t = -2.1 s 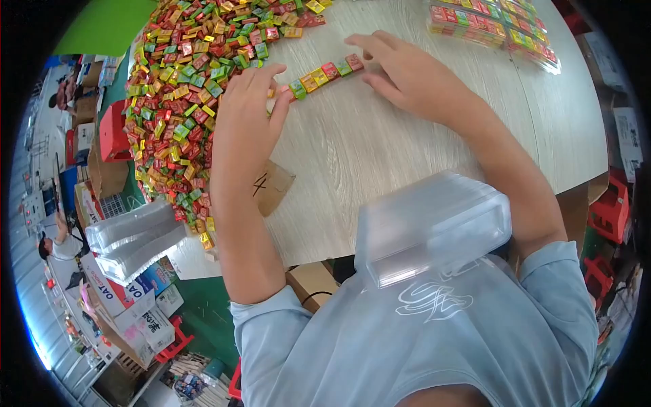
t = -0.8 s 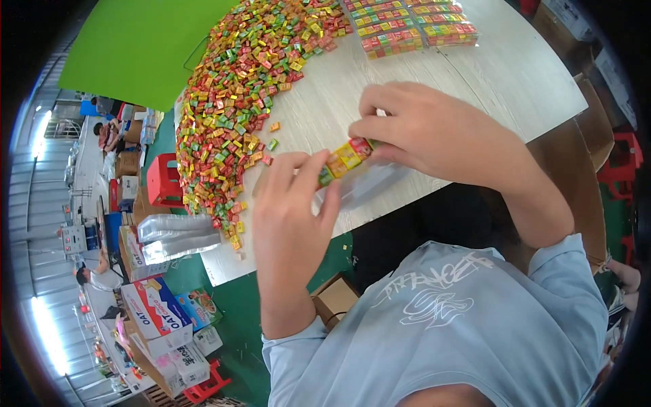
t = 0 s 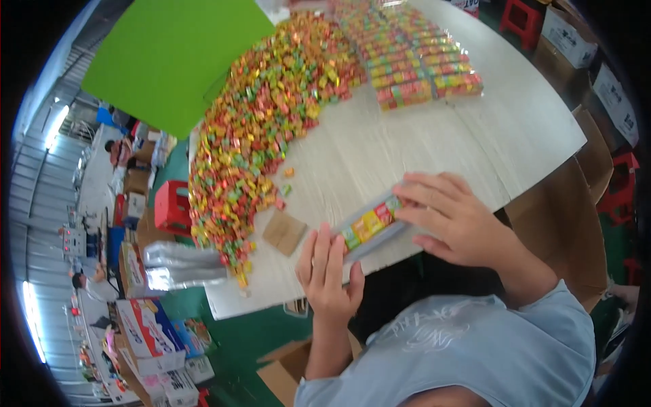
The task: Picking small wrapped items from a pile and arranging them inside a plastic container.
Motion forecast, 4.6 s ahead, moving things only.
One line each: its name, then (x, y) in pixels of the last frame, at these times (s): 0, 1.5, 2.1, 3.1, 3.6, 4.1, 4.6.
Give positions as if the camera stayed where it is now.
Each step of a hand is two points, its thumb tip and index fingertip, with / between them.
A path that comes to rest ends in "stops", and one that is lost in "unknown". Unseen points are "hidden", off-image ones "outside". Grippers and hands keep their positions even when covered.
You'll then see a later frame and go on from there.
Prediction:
stack of clear plastic trays: (370, 230) (384, 231) stops
row of wrapped candies: (369, 224) (420, 134) (411, 112) stops
row of wrapped candies: hidden hidden hidden (312, 190) (311, 192) (313, 184) (315, 175)
left hand: (350, 262)/(336, 237) (375, 261)/(344, 230) (347, 259)/(329, 234) (311, 212)/(298, 194) (308, 217)/(295, 204) (288, 214)/(273, 202) (298, 210)/(283, 197)
right hand: (418, 239)/(402, 216) (437, 144)/(437, 138) (408, 126)/(406, 120) (319, 192)/(308, 185) (316, 197)/(306, 191) (317, 191)/(309, 185) (318, 182)/(310, 176)

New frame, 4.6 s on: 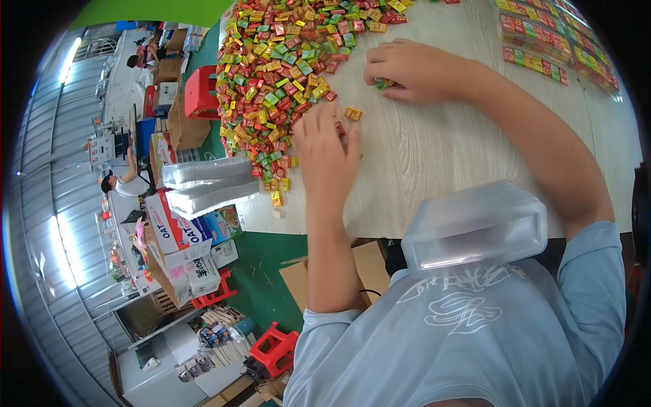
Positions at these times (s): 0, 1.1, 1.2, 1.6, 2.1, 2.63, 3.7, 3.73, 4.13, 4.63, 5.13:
row of wrapped candies: (386, 83) (387, 76) (387, 78) (391, 94) (376, 113) (379, 115) (372, 107) (372, 107) (365, 109) (358, 117) (362, 128)
left hand: (354, 127)/(336, 105) (363, 115)/(347, 95) (368, 115)/(351, 93) (367, 133)/(347, 106) (346, 135)/(332, 113) (348, 133)/(345, 117) (356, 130)/(337, 106) (357, 130)/(338, 106) (359, 130)/(342, 103) (360, 127)/(344, 103) (356, 128)/(351, 111)
right hand: (388, 94)/(377, 84) (387, 87)/(377, 77) (389, 89)/(378, 78) (405, 101)/(389, 87) (403, 120)/(380, 99) (401, 118)/(390, 108) (394, 102)/(381, 75) (393, 102)/(381, 74) (382, 113)/(371, 78) (377, 118)/(366, 92) (379, 125)/(366, 107)

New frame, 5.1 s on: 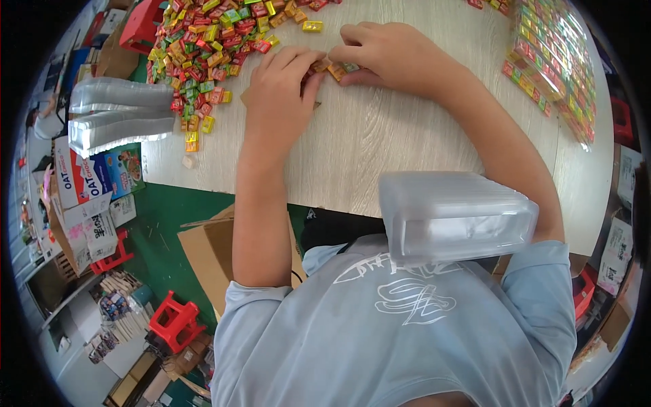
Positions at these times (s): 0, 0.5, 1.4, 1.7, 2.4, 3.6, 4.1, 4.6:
row of wrapped candies: (344, 69) (348, 63) (348, 63) (360, 59) (405, 56) (350, 53) (377, 48) (383, 53)
left hand: (317, 75)/(320, 55) (314, 84)/(311, 51) (310, 90)/(310, 68) (319, 80)/(313, 58) (361, 80)/(348, 36) (334, 79)/(333, 45) (348, 80)/(346, 44) (364, 84)/(363, 58)
right hand: (346, 79)/(338, 56) (355, 54)/(351, 34) (439, 69)/(434, 53) (422, 74)/(418, 52) (404, 79)/(398, 41) (368, 51)/(363, 40) (438, 65)/(435, 47) (412, 81)/(402, 58)

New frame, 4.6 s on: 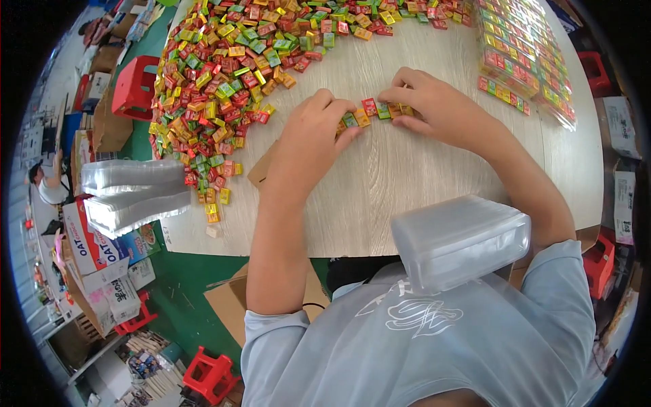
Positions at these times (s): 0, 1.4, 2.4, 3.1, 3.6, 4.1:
row of wrapped candies: (370, 108) (485, 254) (465, 244) (466, 246) (501, 226) (508, 94)
left hand: (357, 134)/(351, 109) (448, 256)/(466, 227) (430, 279)/(413, 235) (431, 281)/(392, 220) (443, 265)/(425, 214) (368, 262)/(328, 199)
right hand: (399, 120)/(386, 101) (493, 255)/(502, 233) (486, 242)/(497, 234) (487, 258)/(496, 234) (526, 233)/(533, 210) (521, 112)/(524, 103)

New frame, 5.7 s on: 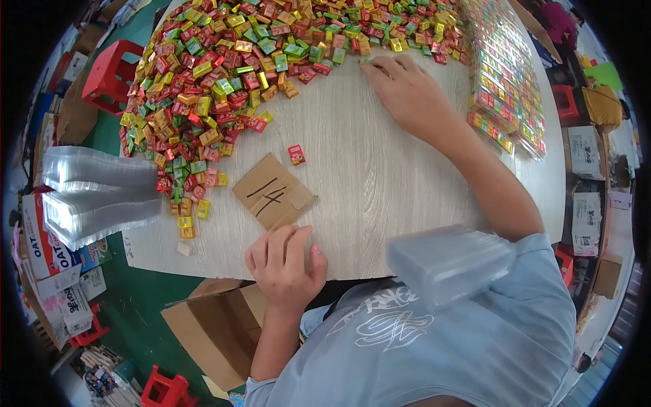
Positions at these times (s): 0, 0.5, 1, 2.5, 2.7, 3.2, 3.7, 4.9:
row of wrapped candies: hidden (380, 120) (378, 151) (378, 151) (378, 153) (371, 155) (375, 152) (455, 259)
left hand: (310, 247)/(305, 229) (311, 246)/(304, 229) (309, 246)/(303, 228) (360, 167)/(366, 137) (362, 167)/(368, 141) (345, 172)/(347, 140) (353, 173)/(356, 146) (452, 285)/(472, 261)
right hand: (386, 87)/(369, 64) (396, 145)/(377, 121) (408, 53)/(399, 40) (409, 78)/(404, 64) (408, 83)/(407, 70) (407, 85)/(403, 71) (415, 149)/(413, 132) (483, 291)/(496, 260)

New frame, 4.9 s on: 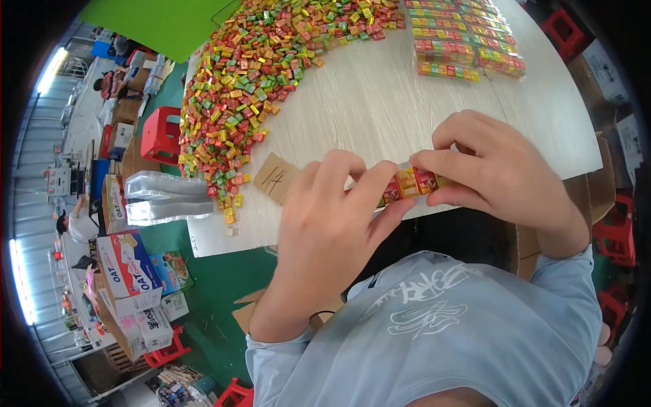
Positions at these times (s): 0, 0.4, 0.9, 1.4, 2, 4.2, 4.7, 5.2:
stack of clear plastic trays: (412, 193) (405, 188) (407, 187) (410, 192) (398, 201) (420, 189) stops
row of wrapped candies: (408, 183) (411, 182) (409, 181) (413, 187) (416, 170) (450, 68) (444, 67) (444, 67)
red wrapped candy: hidden hidden (369, 200) (374, 202) (381, 182) hidden hidden hidden
left hand: (397, 202)/(386, 167) (396, 219)/(383, 192) (389, 214)/(361, 171) (392, 216)/(367, 173) (383, 223)/(331, 171) (326, 81)/(312, 68) (342, 97)/(331, 89) (338, 87)/(333, 82)
right hand: (434, 202)/(421, 161) (450, 192)/(439, 163) (446, 194)/(444, 169) (437, 204)/(443, 176) (463, 162)/(468, 146) (466, 83)/(463, 67) (292, 3)/outside (296, 21)/(290, 9)

